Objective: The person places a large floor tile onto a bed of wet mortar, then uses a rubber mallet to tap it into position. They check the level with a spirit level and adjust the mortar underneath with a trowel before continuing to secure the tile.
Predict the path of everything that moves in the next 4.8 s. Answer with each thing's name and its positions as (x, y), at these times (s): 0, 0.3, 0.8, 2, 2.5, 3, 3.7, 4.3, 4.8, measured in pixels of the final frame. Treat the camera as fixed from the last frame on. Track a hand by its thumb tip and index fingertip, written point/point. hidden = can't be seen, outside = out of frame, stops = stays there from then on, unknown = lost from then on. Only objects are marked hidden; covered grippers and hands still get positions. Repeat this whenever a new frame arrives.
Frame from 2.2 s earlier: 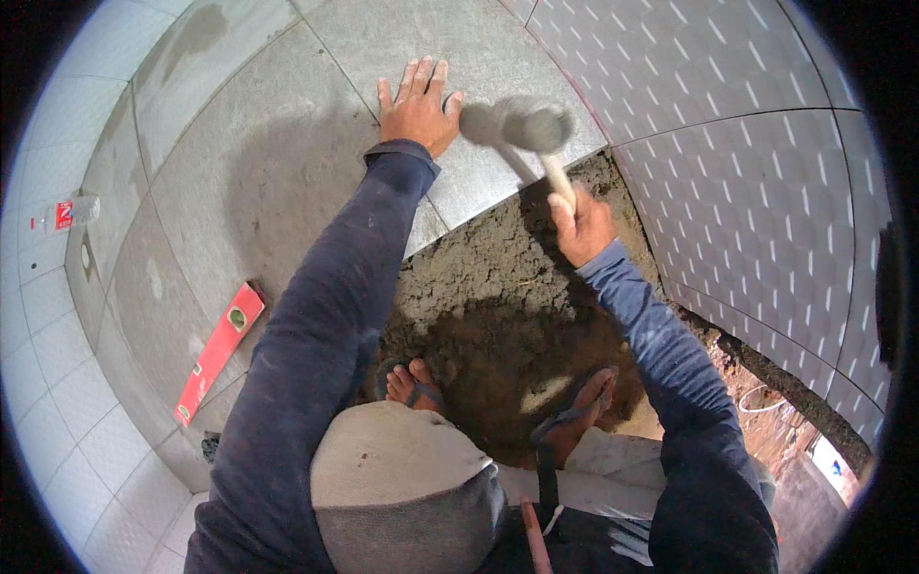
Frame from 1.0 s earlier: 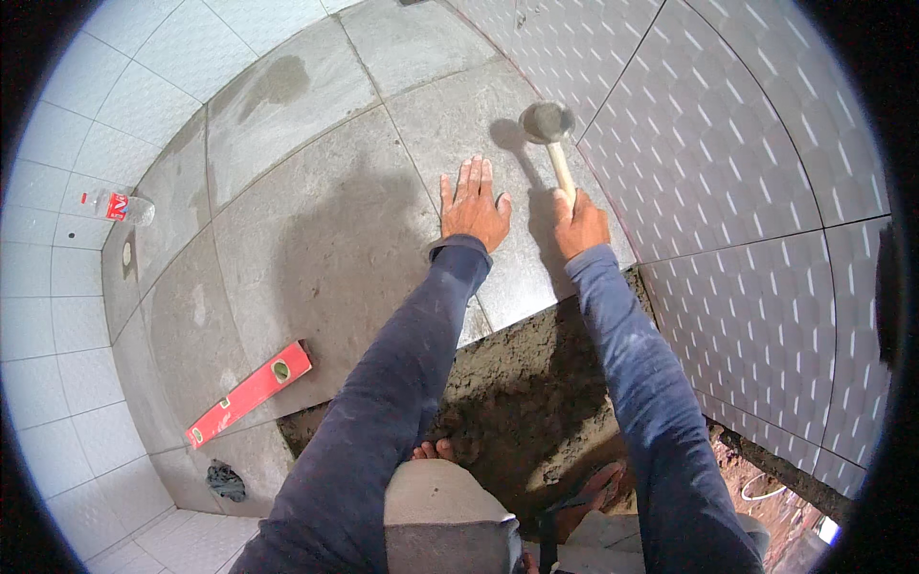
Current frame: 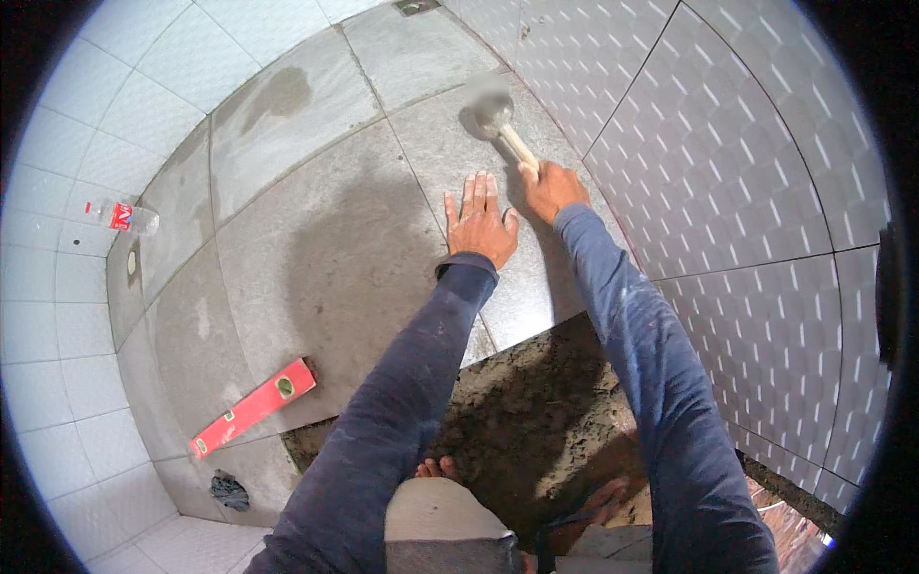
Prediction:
rubber mallet with wooden handle: (507, 133) (491, 114) (509, 122) (584, 286) (591, 280) (577, 283) (558, 199) (559, 182) (573, 176)
left hand: (510, 214)/(489, 177) (512, 215)/(489, 181) (509, 215)/(488, 181) (512, 223)/(501, 186) (513, 223)/(501, 186) (513, 223)/(502, 187) (483, 198)/(462, 167) (500, 197)/(484, 164) (495, 206)/(474, 172)
right hand: (524, 169)/(538, 177) (503, 154)/(517, 159) (519, 172)/(533, 181) (594, 323)/(606, 327) (594, 324)/(606, 329) (584, 331)/(599, 334) (567, 249)/(582, 255) (568, 220)/(582, 229) (578, 232)/(586, 244)

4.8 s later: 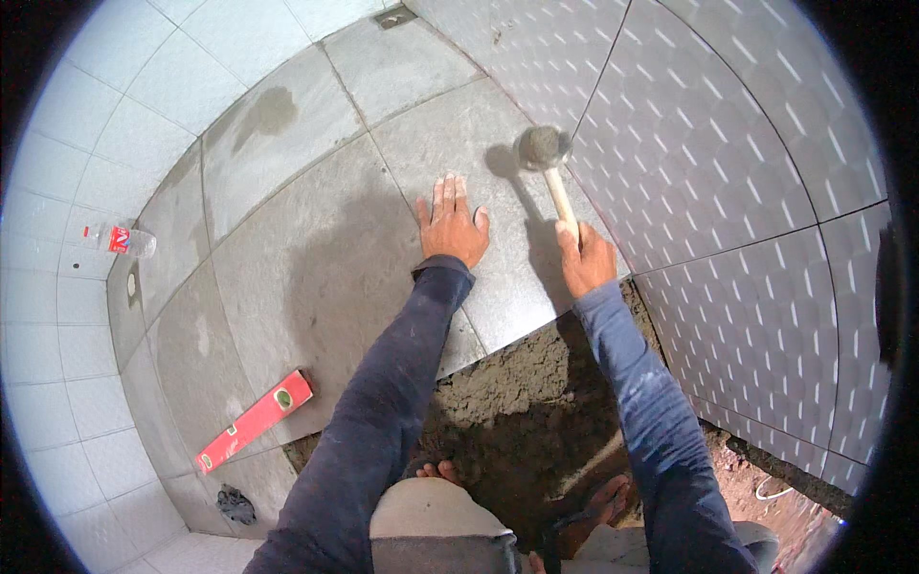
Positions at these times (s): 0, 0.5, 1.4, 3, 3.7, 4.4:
rubber mallet with wooden handle: (551, 174) (514, 131) (475, 119) (539, 436) stops
red spirit level: (253, 422) (253, 422) (253, 422) (250, 424) (321, 265) (350, 284)
left hand: (480, 210)/(457, 178) (484, 208)/(459, 177) (486, 208)/(461, 176) (278, 427)/(266, 387) (248, 139)/(283, 135) (209, 109)/(226, 106)
right hand: (561, 229)/(571, 240) (525, 179)/(541, 189) (492, 162)/(511, 172) (540, 401)/(543, 374) (361, 407)/(381, 349) (408, 387)/(416, 347)

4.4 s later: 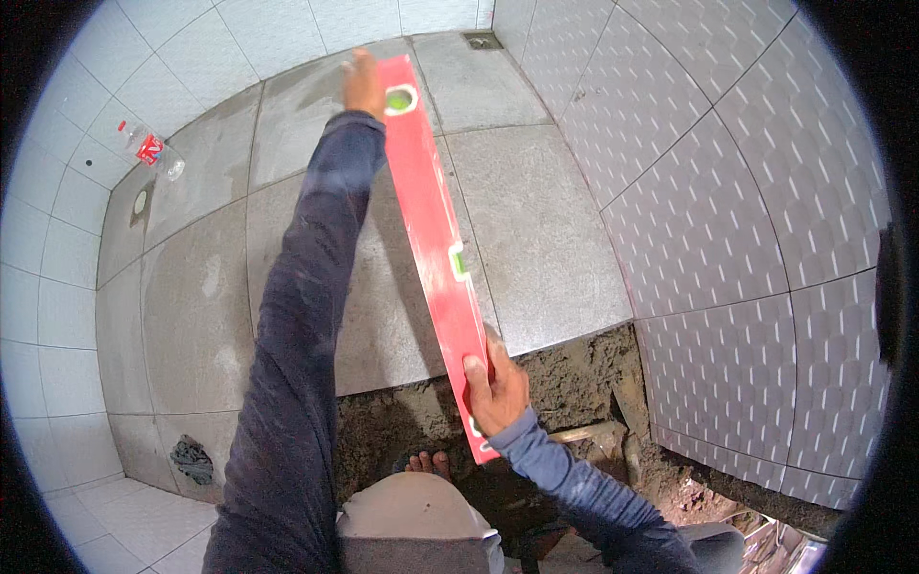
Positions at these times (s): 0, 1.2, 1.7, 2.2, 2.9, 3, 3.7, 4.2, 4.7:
rubber mallet with wooden handle: (569, 436) (569, 436) (569, 436) (569, 436) (569, 436) (532, 440) (562, 353) (570, 199) (590, 194)
red spirit level: (438, 258) (572, 177) (573, 182) (582, 197) (282, 235) (241, 262) (260, 291) stops
left hand: (364, 56)/(366, 62) (533, 314)/(543, 288) (475, 196)/(457, 174) (475, 191)/(459, 167) (302, 233)/(280, 223) (254, 256)/(232, 247) (510, 260)/(506, 231) (537, 227)/(506, 196) (547, 229)/(533, 197)
right hand: (474, 358)/(483, 328) (582, 245)/(604, 220) (520, 295)/(538, 271) (601, 241)/(628, 228) (499, 432)/(496, 407) (526, 453)/(527, 431) (567, 390)/(574, 385) (574, 238)/(578, 248) (588, 235)/(592, 249)

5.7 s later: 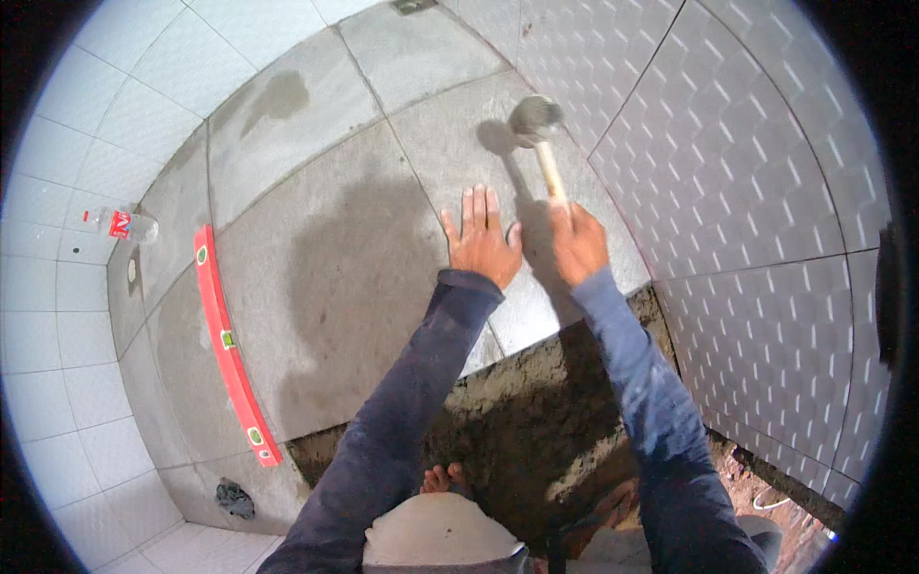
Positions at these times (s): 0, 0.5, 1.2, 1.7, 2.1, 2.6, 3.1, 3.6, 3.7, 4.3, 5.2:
rubber mallet with wooden handle: (543, 146) (579, 273) (586, 284) (558, 414) (541, 443) stops
red spirit level: (225, 346) (225, 346) (225, 346) (225, 346) (231, 342) (371, 156) (474, 91) (452, 97) (452, 97) (453, 108) (243, 318)
left hand: (511, 223)/(482, 186) (510, 223)/(486, 188) (508, 222)/(484, 186) (389, 253)/(356, 226) (243, 349)/(234, 362) (397, 174)/(406, 178) (442, 186)/(410, 171) (434, 187)/(404, 172) (432, 187)/(403, 172) (426, 188)/(393, 177) (263, 340)/(232, 337)
right hand: (553, 204)/(556, 216) (597, 308)/(606, 315) (597, 328)/(604, 337) (589, 438)/(602, 419) (522, 423)/(528, 398) (433, 287)/(455, 276) (537, 159)/(557, 145) (608, 184)/(618, 184) (607, 181)/(614, 181) (510, 181)/(534, 184) (650, 444)/(667, 428)

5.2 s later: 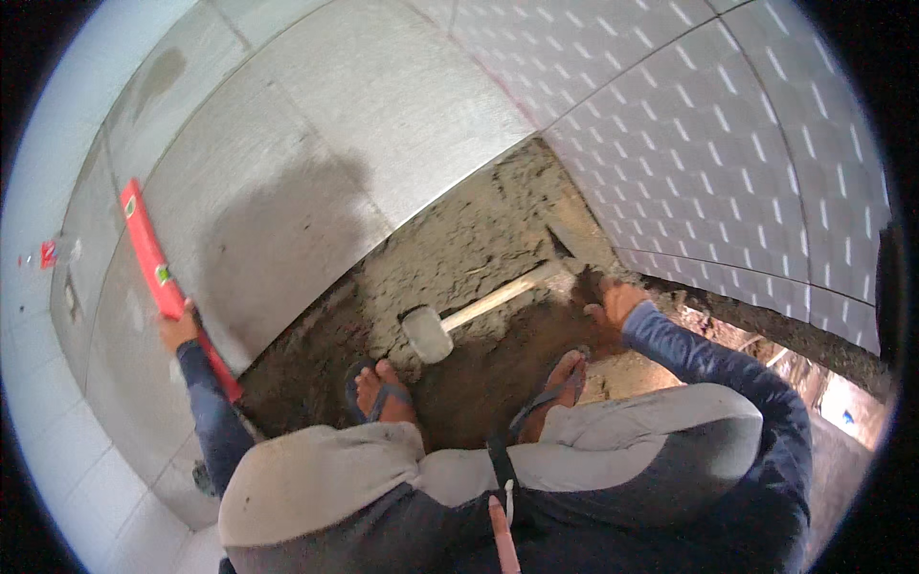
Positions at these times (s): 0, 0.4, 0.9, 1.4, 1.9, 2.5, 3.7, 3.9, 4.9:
rubber mallet with wooden handle: (474, 310) (474, 310) (480, 307) (485, 304) (485, 303) (491, 303) (484, 305) (487, 304) (386, 549)
mortar-covered trowel: (589, 251) (602, 262) (446, 207) (515, 183) (531, 203) (553, 154) (434, 222) (504, 185) (416, 238)
left hand: (189, 303)/(163, 311) (229, 256)/(215, 249) (471, 315)/(466, 300) (478, 322)/(467, 305) (475, 321)/(463, 308) (479, 319)/(469, 309) (472, 318)/(467, 306) (476, 321)/(468, 306) (405, 555)/(407, 526)
right hand: (590, 309)/(606, 291) (621, 303)/(626, 277) (488, 229)/(472, 205) (553, 208)/(556, 194) (557, 236)/(567, 226) (564, 195)/(574, 185) (502, 243)/(471, 216) (562, 212)/(543, 184) (437, 263)/(435, 244)

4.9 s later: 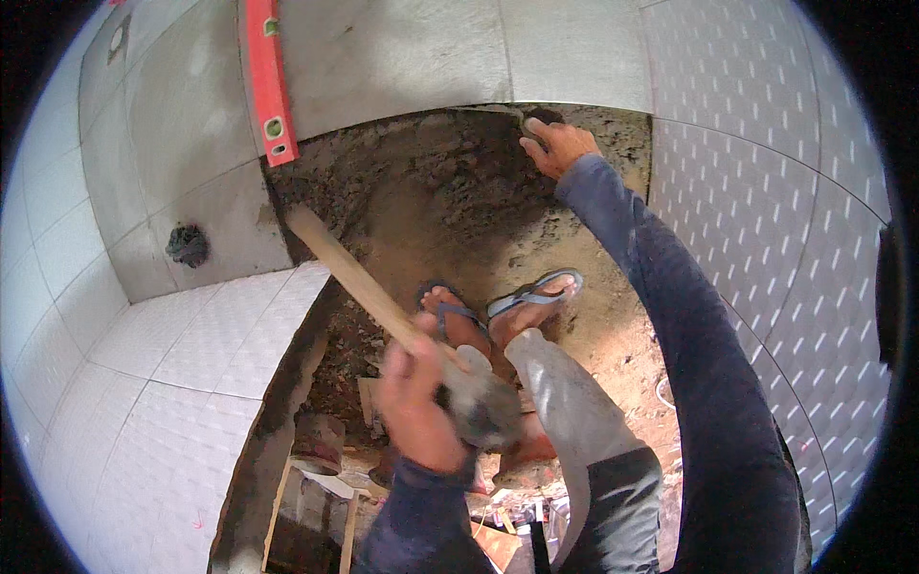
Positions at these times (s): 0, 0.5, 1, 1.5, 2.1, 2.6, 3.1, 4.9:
rubber mallet with wooden handle: (409, 337) (471, 337) (468, 335) (446, 341) (433, 339) (428, 340) (419, 340) (444, 349)
mortar-covered trowel: (514, 118) (464, 116) (393, 160) (351, 133) (325, 163) (307, 157) (312, 193) (414, 171)
left hand: (432, 346)/(435, 323) (490, 344)/(493, 331) (487, 343)/(490, 331) (463, 347)/(476, 339) (453, 346)/(465, 332) (442, 342)/(454, 326) (434, 344)/(448, 331) (461, 353)/(468, 339)
right hand: (526, 146)/(530, 131) (478, 147)/(484, 132) (423, 178)/(427, 158) (366, 153)/(372, 138) (351, 169)/(357, 153) (335, 180)/(340, 164) (328, 212)/(332, 192) (443, 178)/(442, 165)

